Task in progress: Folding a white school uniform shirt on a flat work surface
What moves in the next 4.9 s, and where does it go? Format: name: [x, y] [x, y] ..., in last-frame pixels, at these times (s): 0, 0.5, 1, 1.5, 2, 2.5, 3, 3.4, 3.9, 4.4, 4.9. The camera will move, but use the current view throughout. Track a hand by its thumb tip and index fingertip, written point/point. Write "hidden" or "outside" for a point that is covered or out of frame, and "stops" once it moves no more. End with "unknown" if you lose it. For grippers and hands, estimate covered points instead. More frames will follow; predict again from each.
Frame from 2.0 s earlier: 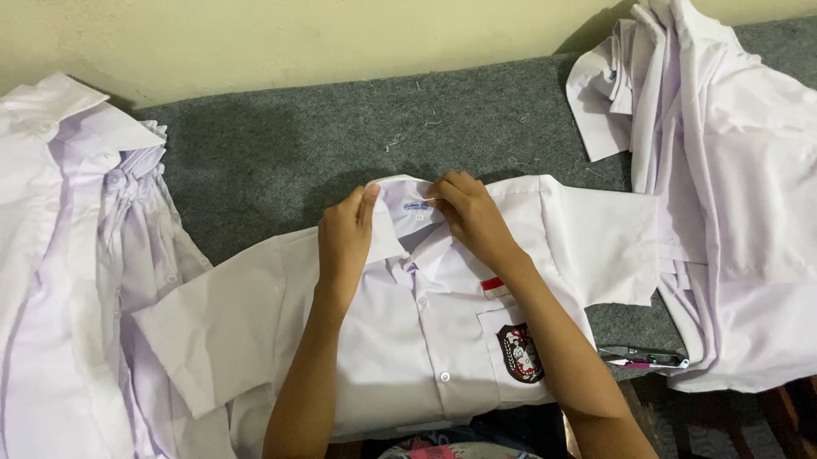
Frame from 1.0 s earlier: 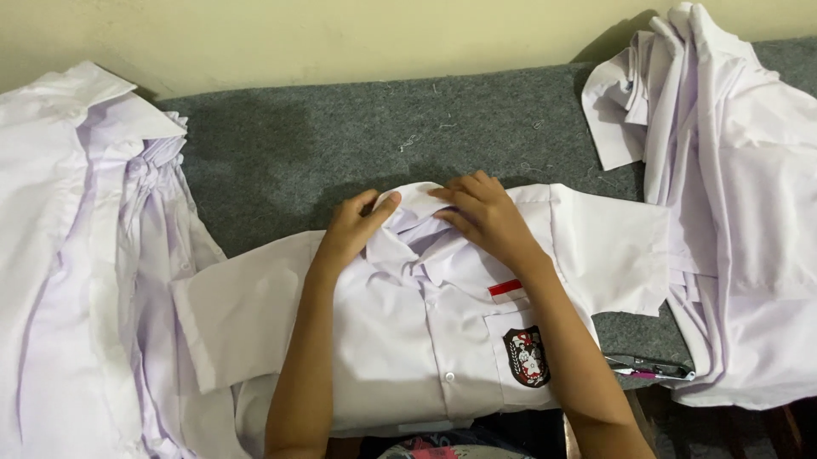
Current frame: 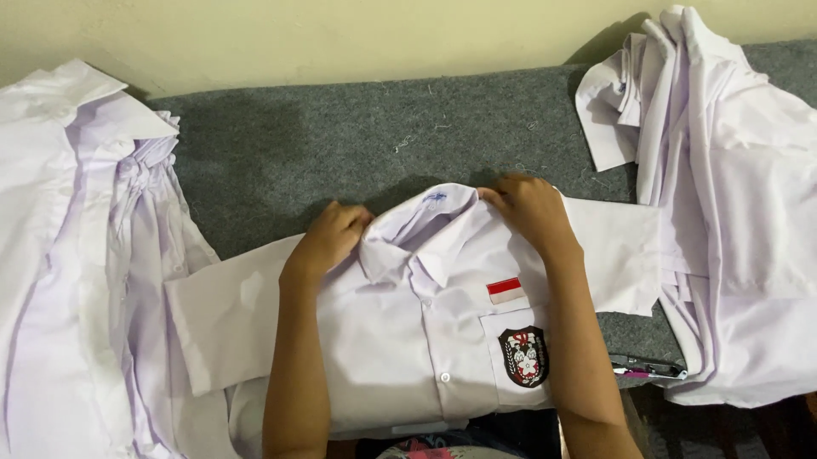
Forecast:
left hand: [367, 218]/[369, 228] [344, 193]/[339, 200] [382, 192]/[389, 187] [384, 211]/[404, 210] [378, 203]/[383, 209] [382, 200]/[393, 192] [394, 207]/[398, 189] [395, 201]/[400, 187] [406, 207]/[394, 191] [372, 209]/[372, 218] [356, 191]/[349, 208]
right hand: [478, 190]/[495, 198] [517, 157]/[538, 187] [387, 233]/[396, 213] [397, 271]/[407, 242] [406, 254]/[419, 252] [405, 221]/[403, 217] [396, 247]/[402, 243] [400, 244]/[411, 252] [414, 223]/[416, 222] [464, 191]/[472, 199] [472, 172]/[487, 189]

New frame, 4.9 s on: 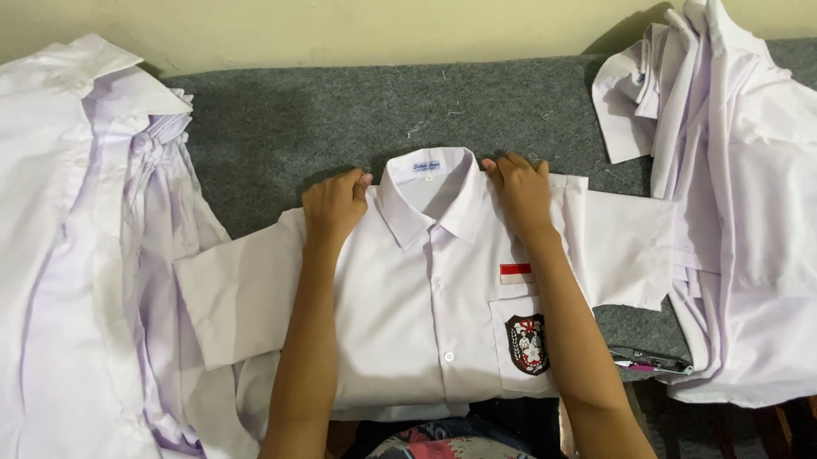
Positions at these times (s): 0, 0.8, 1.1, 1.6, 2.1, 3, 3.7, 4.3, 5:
left hand: [366, 177]/[359, 194] [385, 174]/[389, 171] [384, 173]/[388, 172] [382, 177]/[372, 173] [380, 176]/[373, 181] [384, 169]/[387, 174] [389, 162]/[391, 165] [388, 155]/[389, 165] [396, 159]/[375, 177]
right hand: [482, 162]/[498, 179] [395, 158]/[392, 160] [390, 167]/[387, 161] [392, 167]/[396, 162] [394, 165]/[392, 159] [468, 150]/[467, 172] [473, 148]/[465, 166] [465, 149]/[463, 159] [471, 148]/[490, 169]

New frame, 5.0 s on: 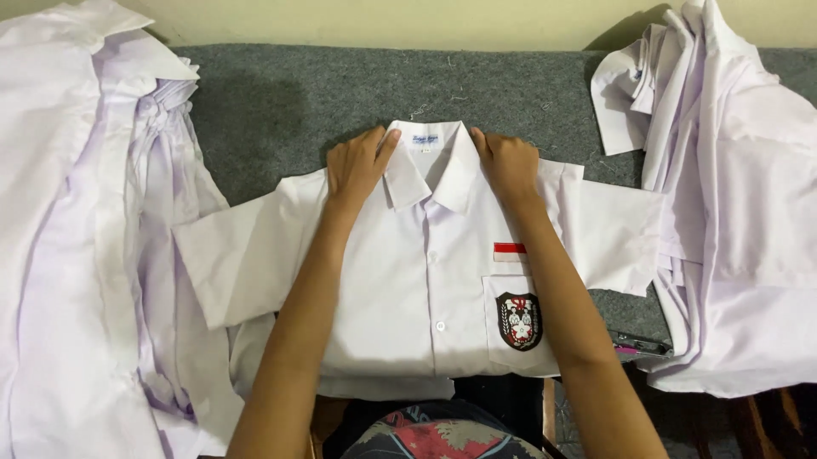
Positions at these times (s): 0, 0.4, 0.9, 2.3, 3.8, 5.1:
white short-sleeved school shirt with pocket badge: [426, 296] [431, 269] [430, 269] [432, 285] [433, 287] [431, 273]
left hand: [399, 135]/[377, 154] [400, 97]/[381, 121] [435, 131]/[423, 100] [450, 145]/[454, 113] stops
right hand: [472, 132]/[490, 154] [482, 94]/[499, 122] [439, 142]/[449, 114] [451, 278]/[443, 238] [406, 286]/[392, 269] [601, 166]/[620, 164]

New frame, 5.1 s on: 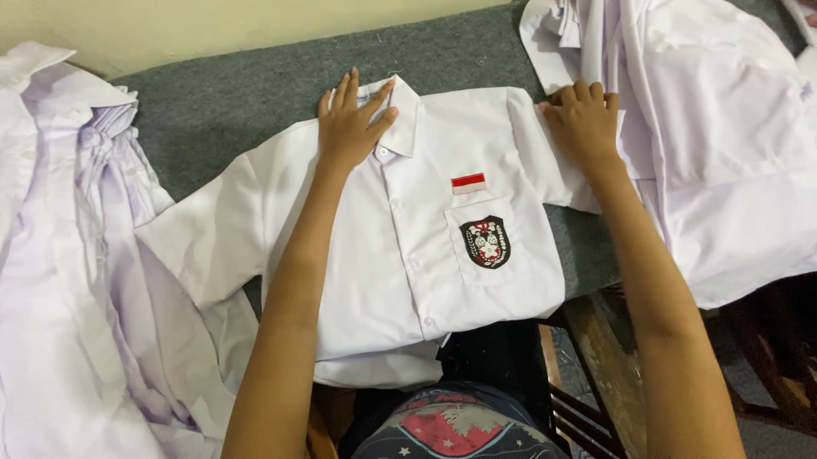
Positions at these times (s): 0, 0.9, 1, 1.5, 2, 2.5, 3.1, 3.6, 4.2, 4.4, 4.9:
white short-sleeved school shirt with pocket badge: [403, 242] [404, 241] [402, 241] [402, 242] [400, 247] [399, 245] [398, 246] [397, 244] [400, 243] [400, 242] [398, 211]
left hand: [395, 110]/[393, 81] [393, 109]/[392, 80] [393, 108]/[392, 80] [390, 109]/[391, 83] [266, 124]/[263, 123] [205, 188]/[179, 205] [208, 205]/[187, 177] [218, 231]/[188, 206] [300, 128]/[280, 130] [306, 124]/[286, 132] [285, 42]/[271, 59]
right hand: [544, 104]/[562, 100] [555, 100]/[547, 85] [503, 108]/[493, 91] [519, 112]/[528, 88] [380, 147]/[367, 120] [320, 157]/[313, 127] [320, 157]/[314, 130] [320, 156]/[312, 129] [450, 90]/[475, 94] [454, 96]/[482, 102] [464, 32]/[499, 49]

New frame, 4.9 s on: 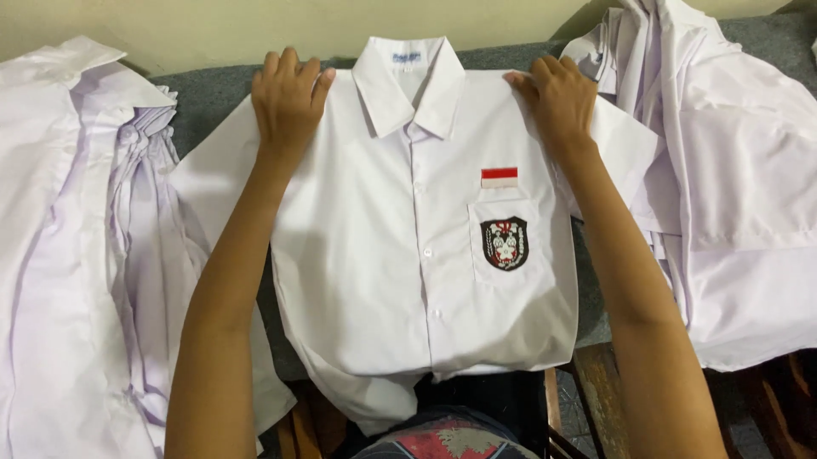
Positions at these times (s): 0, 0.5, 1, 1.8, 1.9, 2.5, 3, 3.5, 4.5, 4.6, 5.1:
white short-sleeved school shirt with pocket badge: [419, 240] [418, 222] stops
left hand: [329, 67]/[313, 80] [336, 79]/[321, 92] [446, 173]/[446, 139] [451, 173]/[462, 147] [478, 172]/[492, 145] [508, 188]/[511, 156] [509, 188]/[512, 157] [508, 188]/[511, 158] [555, 317]/[564, 292] [562, 329]/[572, 310] [561, 361]/[561, 357]
right hand: [504, 72]/[538, 91] [485, 81]/[510, 84] [458, 181]/[455, 149] [543, 218]/[539, 197] [537, 206]/[531, 181] [577, 178]/[589, 158] [636, 145]/[641, 145] [650, 163]/[649, 176] [503, 217]/[502, 190] stops

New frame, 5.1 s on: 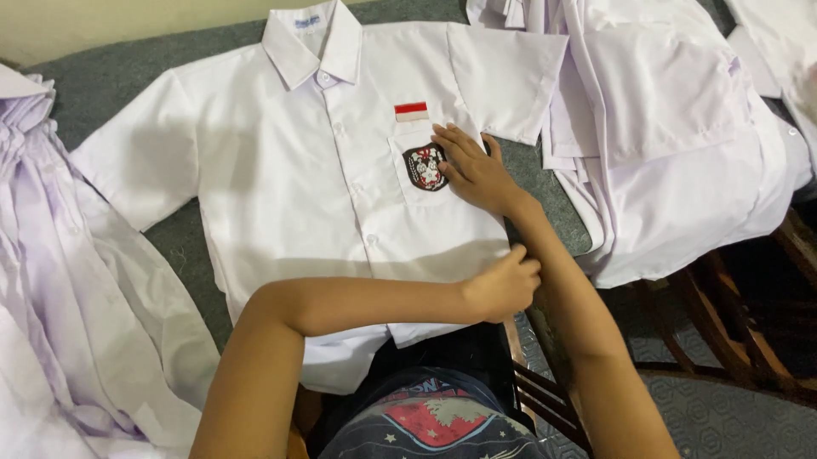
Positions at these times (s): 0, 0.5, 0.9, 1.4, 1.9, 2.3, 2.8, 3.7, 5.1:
left hand: [515, 299]/[514, 295] [520, 371]/[531, 353] [447, 303]/[461, 306] [254, 316]/[232, 324] [260, 346]/[264, 359] [255, 374]/[271, 368] [273, 401]/[283, 381] [278, 428]/[283, 401] [237, 241]/[233, 213]
right hand: [438, 165]/[432, 141] [440, 166]/[434, 140] [439, 162]/[430, 148] [239, 242]/[218, 217] [216, 230]/[196, 210] [218, 229]/[198, 212] unknown

